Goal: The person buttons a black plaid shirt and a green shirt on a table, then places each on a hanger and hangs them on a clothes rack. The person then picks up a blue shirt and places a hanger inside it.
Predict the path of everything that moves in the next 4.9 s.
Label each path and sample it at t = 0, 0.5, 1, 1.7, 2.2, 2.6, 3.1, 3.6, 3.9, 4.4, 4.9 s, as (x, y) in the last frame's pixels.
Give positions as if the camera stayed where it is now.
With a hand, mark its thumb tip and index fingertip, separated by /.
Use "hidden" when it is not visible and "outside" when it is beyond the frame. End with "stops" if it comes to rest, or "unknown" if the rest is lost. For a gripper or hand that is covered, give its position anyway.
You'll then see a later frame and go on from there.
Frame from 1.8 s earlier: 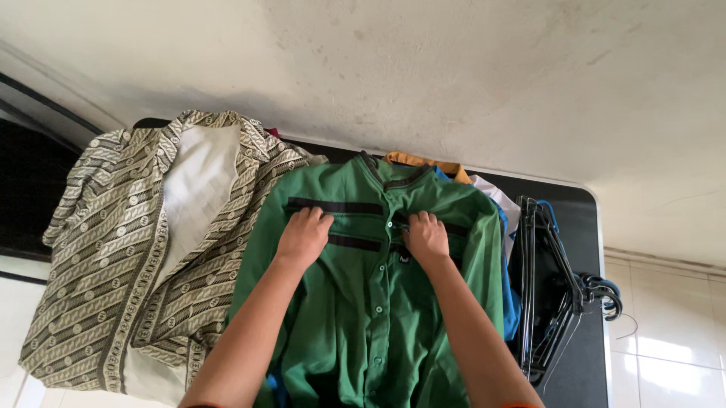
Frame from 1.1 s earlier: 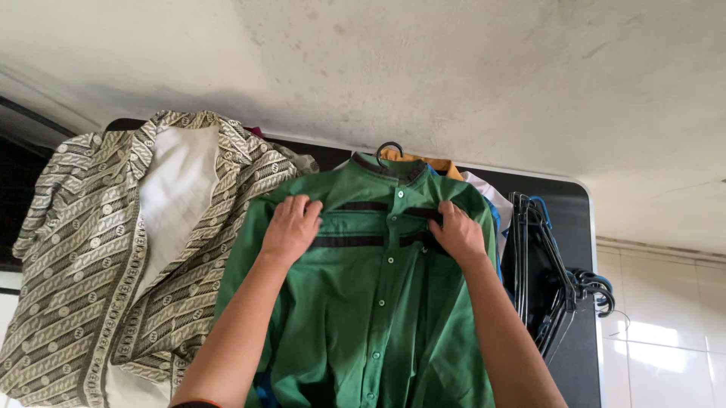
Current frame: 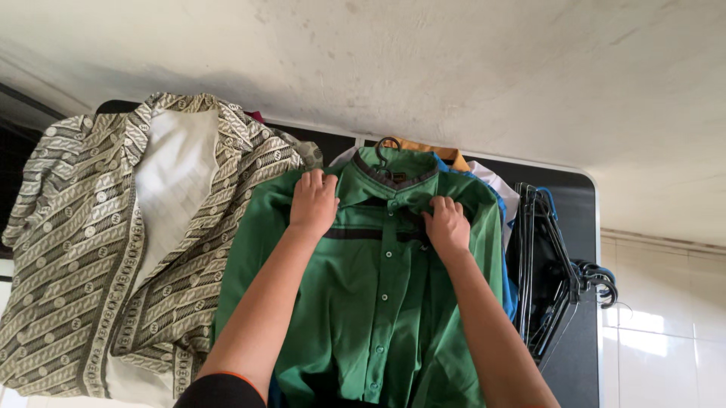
green button-up shirt: (370, 281) (372, 285) (369, 293) (367, 312) (360, 355) (364, 402) outside outside outside outside outside
black plastic hanger: (389, 172) (399, 183) (402, 202) (402, 222) (395, 275) (394, 348) outside outside outside outside outside
left hand: (337, 201)/(332, 182) (337, 205)/(335, 193) (331, 206)/(337, 194) (313, 232)/(307, 213) (298, 300)/(290, 282) (289, 382)/(277, 369) outside outside outside outside outside
right hand: (425, 215)/(433, 203) (432, 221)/(439, 212) (420, 239)/(430, 229) (443, 238)/(447, 227) (442, 281)/(450, 265) (441, 344)/(452, 322) outside outside outside outside outside

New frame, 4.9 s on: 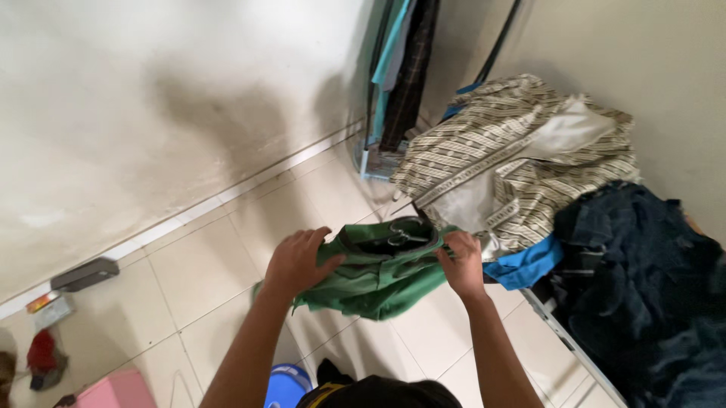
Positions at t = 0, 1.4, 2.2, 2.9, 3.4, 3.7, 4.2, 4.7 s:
green button-up shirt: (369, 279) (349, 129) (392, 93) (419, 65) (408, 52) (396, 58) (411, 52) (411, 52)
black plastic hanger: (397, 240) (350, 46) (393, 23) outside outside outside outside outside
thin wire hanger: hidden (404, 44) outside outside outside hidden hidden hidden
left hand: (338, 255)/(324, 240) (307, 57)/(296, 48) (364, 36)/(363, 32) outside outside outside outside (369, 27)/(371, 20)
right hand: (437, 252)/(441, 243) (390, 65)/(392, 62) (372, 28)/(373, 46) outside outside outside outside (436, 13)/(439, 16)

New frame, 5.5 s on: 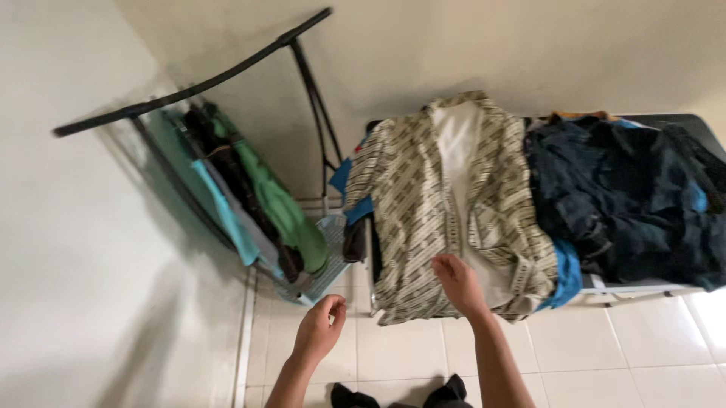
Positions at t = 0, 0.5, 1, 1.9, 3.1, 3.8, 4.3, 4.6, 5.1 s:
thin wire hanger: hidden hidden hidden hidden hidden hidden outside outside (718, 111)
dark navy plaid shirt: (618, 202) (618, 202) (618, 202) (618, 202) (618, 202) (618, 202) (618, 202) (622, 200) (608, 223)
left hand: (345, 308)/(343, 301) (545, 319)/(540, 312) (662, 285)/(655, 280) outside outside outside (677, 172)/(668, 160) (607, 162)/(598, 157) (582, 162)/(579, 163)
right hand: (437, 263)/(436, 261) (602, 292)/(598, 289) outside/(725, 287) outside outside outside (671, 176)/(680, 153) (714, 167)/(714, 151) (690, 182)/(697, 162)

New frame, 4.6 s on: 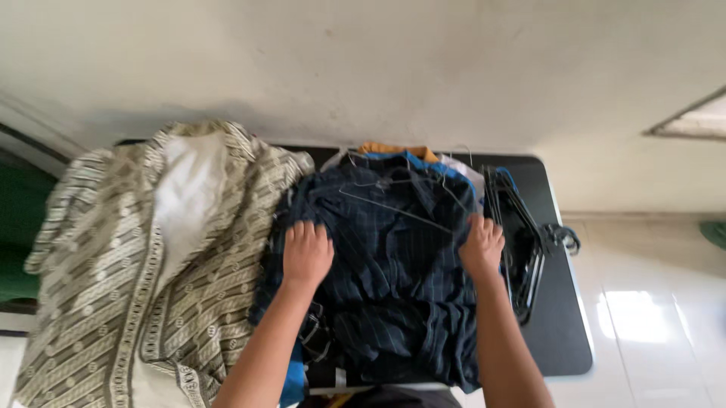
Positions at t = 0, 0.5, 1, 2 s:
dark navy plaid shirt: (380, 272) (388, 286) (378, 276) (373, 273)
left hand: (332, 241)/(321, 234) (346, 221)/(344, 221) (346, 212)/(352, 209) (386, 195)/(388, 196)
right hand: (472, 241)/(473, 221) (454, 253)/(461, 230) (456, 248)/(460, 226) (451, 228)/(444, 199)

